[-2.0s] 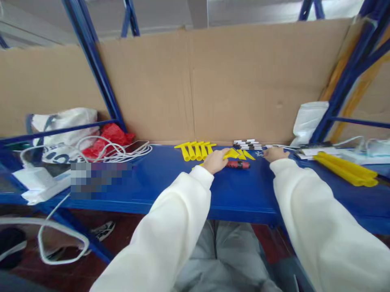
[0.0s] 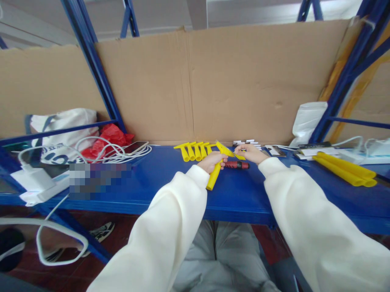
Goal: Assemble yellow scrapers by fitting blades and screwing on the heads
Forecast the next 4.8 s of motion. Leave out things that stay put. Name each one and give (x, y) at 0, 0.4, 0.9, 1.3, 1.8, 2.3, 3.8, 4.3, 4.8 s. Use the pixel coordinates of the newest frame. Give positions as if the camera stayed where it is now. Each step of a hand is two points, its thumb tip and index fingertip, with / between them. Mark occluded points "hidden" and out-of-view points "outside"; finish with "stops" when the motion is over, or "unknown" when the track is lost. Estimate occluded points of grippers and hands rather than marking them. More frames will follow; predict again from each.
red and black screwdriver: (235, 165) (235, 165) (235, 165) (235, 165) (232, 163) (244, 142) (246, 137) (244, 135) (246, 139)
left hand: (228, 158)/(226, 156) (227, 158)/(226, 155) (228, 157)/(227, 155) (227, 155)/(225, 152) (220, 154)/(219, 151) stops
right hand: (235, 152)/(235, 155) (231, 153)/(232, 156) (232, 151)/(233, 154) (231, 149)/(232, 148) (239, 168)/(243, 165) (246, 131)/(252, 137) (255, 128)/(258, 129) (257, 124)/(257, 131) (259, 124)/(261, 130)

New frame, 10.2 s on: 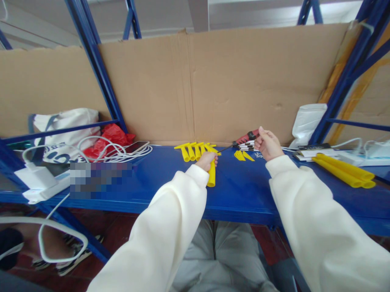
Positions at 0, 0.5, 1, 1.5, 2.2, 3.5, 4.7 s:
red and black screwdriver: (244, 139) (245, 140) (247, 145) (232, 159) (226, 164) stops
left hand: (217, 155)/(218, 154) (217, 155)/(217, 153) (218, 154)/(217, 152) (217, 152)/(216, 151) (217, 151)/(218, 149) (220, 156)/(223, 147) (222, 157)/(224, 147)
right hand: (258, 125)/(262, 135) (256, 125)/(262, 134) (257, 129)/(265, 136) (233, 154)/(242, 156) (228, 162)/(239, 166) (263, 159)/(256, 156) unknown

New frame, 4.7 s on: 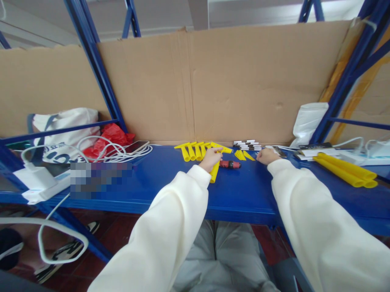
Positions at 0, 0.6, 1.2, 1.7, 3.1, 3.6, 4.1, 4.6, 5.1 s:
yellow plastic scraper: (217, 161) (223, 160) (223, 160) (223, 159) (220, 155) (219, 156) (219, 155) (220, 155) (225, 163)
left hand: (222, 156)/(224, 147) (229, 157)/(234, 150) (229, 157)/(234, 150) (227, 156)/(233, 148) (219, 160)/(226, 144) (219, 160)/(226, 144) (219, 160)/(226, 144) (220, 159)/(227, 143) (232, 164)/(233, 146)

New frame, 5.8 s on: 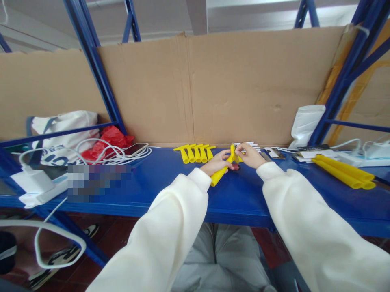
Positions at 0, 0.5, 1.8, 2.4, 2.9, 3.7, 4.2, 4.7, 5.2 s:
yellow plastic scraper: (226, 165) (226, 166) (216, 161) stops
red and black screwdriver: (235, 167) (235, 167) (229, 164) (246, 146) (250, 139) (249, 139) (249, 139) (249, 139) (245, 138)
left hand: (233, 168)/(235, 150) (233, 168)/(236, 150) (221, 155)/(215, 145) (220, 158)/(217, 148) (223, 161)/(220, 151) (223, 159)/(220, 149) (222, 160)/(220, 150) stops
right hand: (236, 151)/(237, 152) (236, 151)/(237, 150) (232, 166)/(235, 165) (252, 132)/(257, 140) (264, 127)/(262, 134) (265, 127)/(262, 134) unknown

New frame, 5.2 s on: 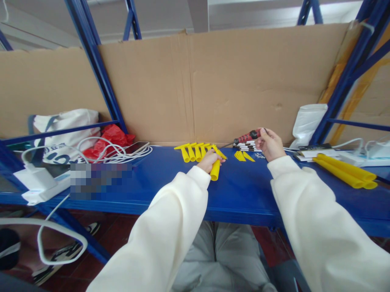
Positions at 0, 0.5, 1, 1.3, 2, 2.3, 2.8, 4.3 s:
right hand: (258, 126)/(258, 131) (260, 126)/(265, 135) (262, 124)/(264, 134) (263, 124)/(265, 135) (263, 124)/(265, 135) (264, 123)/(265, 135) (263, 124)/(265, 134) (265, 124)/(262, 133)

